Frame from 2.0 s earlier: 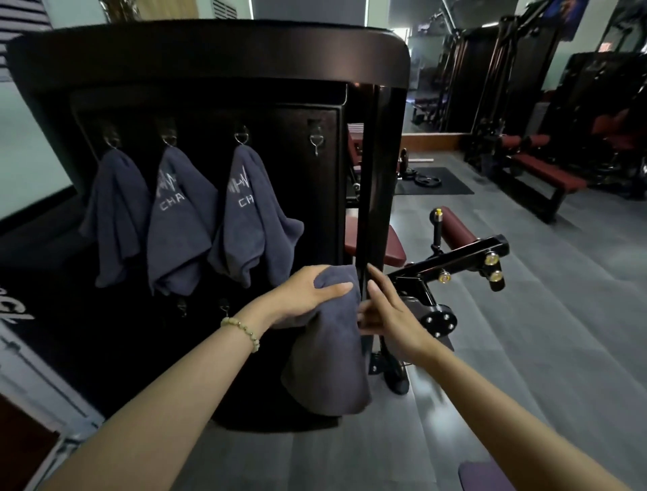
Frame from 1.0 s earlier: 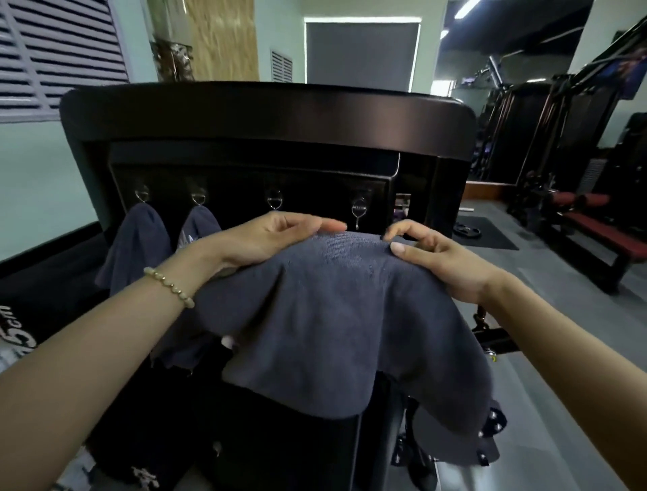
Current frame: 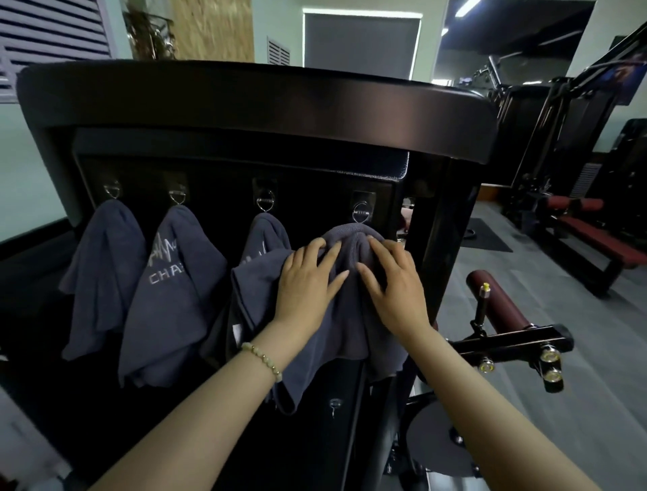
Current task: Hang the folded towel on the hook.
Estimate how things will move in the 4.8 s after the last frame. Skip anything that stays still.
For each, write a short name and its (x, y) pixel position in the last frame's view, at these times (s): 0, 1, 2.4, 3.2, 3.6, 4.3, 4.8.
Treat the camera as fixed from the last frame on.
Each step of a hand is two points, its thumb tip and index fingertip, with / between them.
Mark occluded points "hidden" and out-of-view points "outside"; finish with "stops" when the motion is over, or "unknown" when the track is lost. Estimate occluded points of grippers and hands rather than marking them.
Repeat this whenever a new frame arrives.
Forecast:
dark gray towel: (342, 309) (356, 355) hidden hidden hidden hidden hidden
left hand: (343, 268)/(333, 245) (355, 321)/(332, 270) unknown
right hand: (359, 262)/(369, 237) (354, 298)/(360, 272) unknown

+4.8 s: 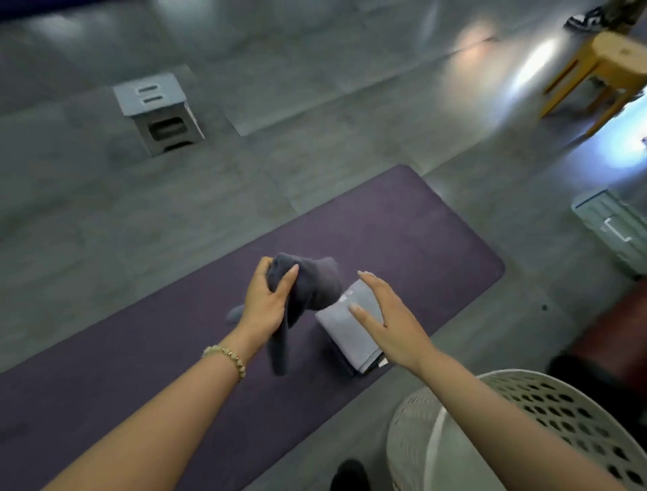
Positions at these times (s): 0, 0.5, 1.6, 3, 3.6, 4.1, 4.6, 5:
dark gray towel: (298, 294) outside hidden hidden hidden hidden hidden hidden

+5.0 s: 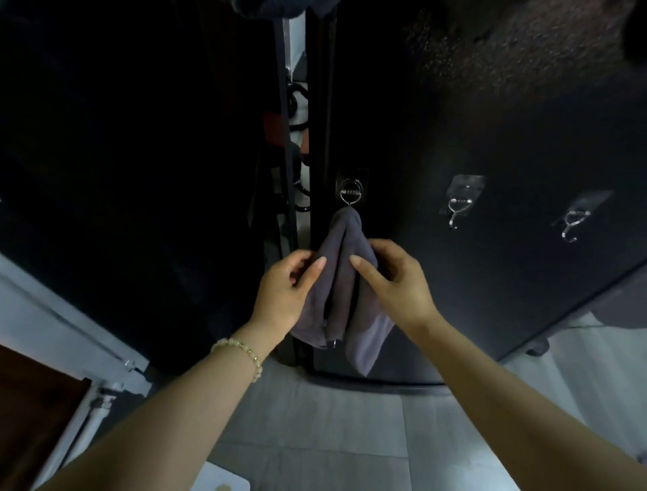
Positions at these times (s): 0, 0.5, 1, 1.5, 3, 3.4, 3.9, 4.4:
dark gray towel: (344, 294) (327, 281) stops
left hand: (324, 260)/(324, 255) (401, 490)/(385, 420) outside unknown
right hand: (354, 259)/(356, 248) outside/(550, 464) outside unknown

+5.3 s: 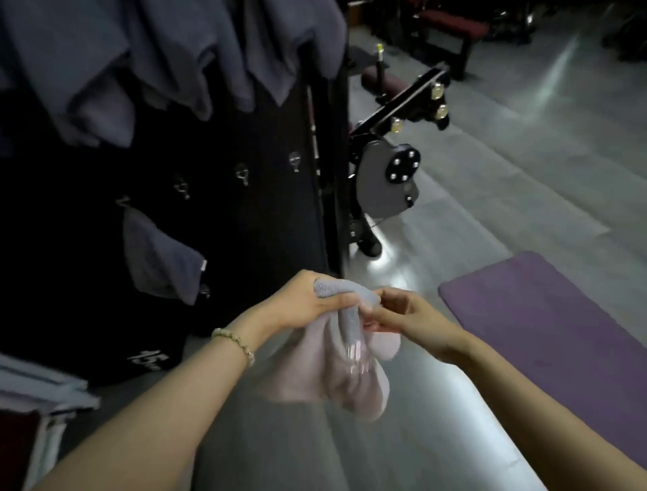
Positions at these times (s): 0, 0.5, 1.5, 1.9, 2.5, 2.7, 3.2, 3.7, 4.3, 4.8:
light gray towel: (339, 352) (211, 346) (206, 239) (214, 241) (224, 249) (234, 262) (225, 245) (212, 252) stops
left hand: (358, 300)/(360, 302) (159, 281)/(161, 285) (154, 210)/(156, 192) (168, 210)/(170, 198) (175, 217)/(186, 218) (174, 214)/(184, 224) (193, 251)/(184, 238) (238, 283)/(233, 273) (490, 330)/(469, 315) outside
right hand: (361, 308)/(357, 313) (186, 297)/(204, 296) (186, 212)/(176, 201) (183, 203)/(177, 193) (184, 210)/(182, 204) (182, 209)/(182, 205) (200, 237)/(204, 223) (269, 270)/(274, 251) (555, 371)/(568, 350) outside

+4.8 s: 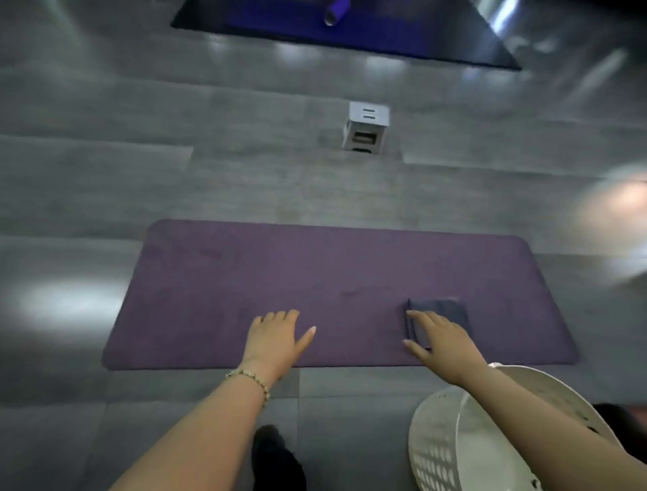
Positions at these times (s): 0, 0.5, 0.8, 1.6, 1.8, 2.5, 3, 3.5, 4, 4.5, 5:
dark gray towel: (441, 318) (441, 318) (441, 318) (445, 322) (445, 322) (382, 278) (329, 229) outside hidden hidden hidden
left hand: (316, 325)/(300, 309) (378, 290)/(371, 275) (388, 308)/(376, 308) (424, 307)/(420, 305) (430, 304)/(429, 306) (383, 249)/(376, 257) (299, 190)/(294, 194) outside unknown
right hand: (402, 337)/(406, 308) (424, 307)/(436, 295) (418, 326)/(431, 319) (428, 331)/(434, 326) (430, 330)/(434, 325) (404, 279)/(411, 268) (318, 224)/(327, 232) outside unknown

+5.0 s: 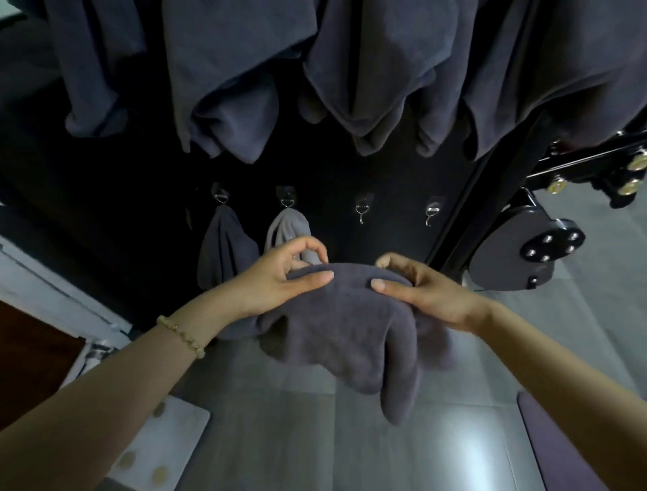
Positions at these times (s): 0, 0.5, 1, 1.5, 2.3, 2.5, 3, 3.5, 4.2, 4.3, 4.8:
dark gray towel: (349, 326) (363, 266) (357, 254) (359, 278) (353, 270) (353, 270) hidden hidden hidden hidden hidden
left hand: (334, 274)/(332, 265) (354, 240)/(361, 225) (349, 243)/(342, 219) (365, 272)/(353, 255) (342, 323)/(333, 301) (385, 358)/(375, 327) outside outside outside outside outside
right hand: (371, 284)/(373, 286) (379, 241)/(371, 232) (367, 232)/(374, 221) (355, 242)/(364, 228) (377, 278)/(391, 252) (431, 338)/(449, 310) outside outside outside outside outside

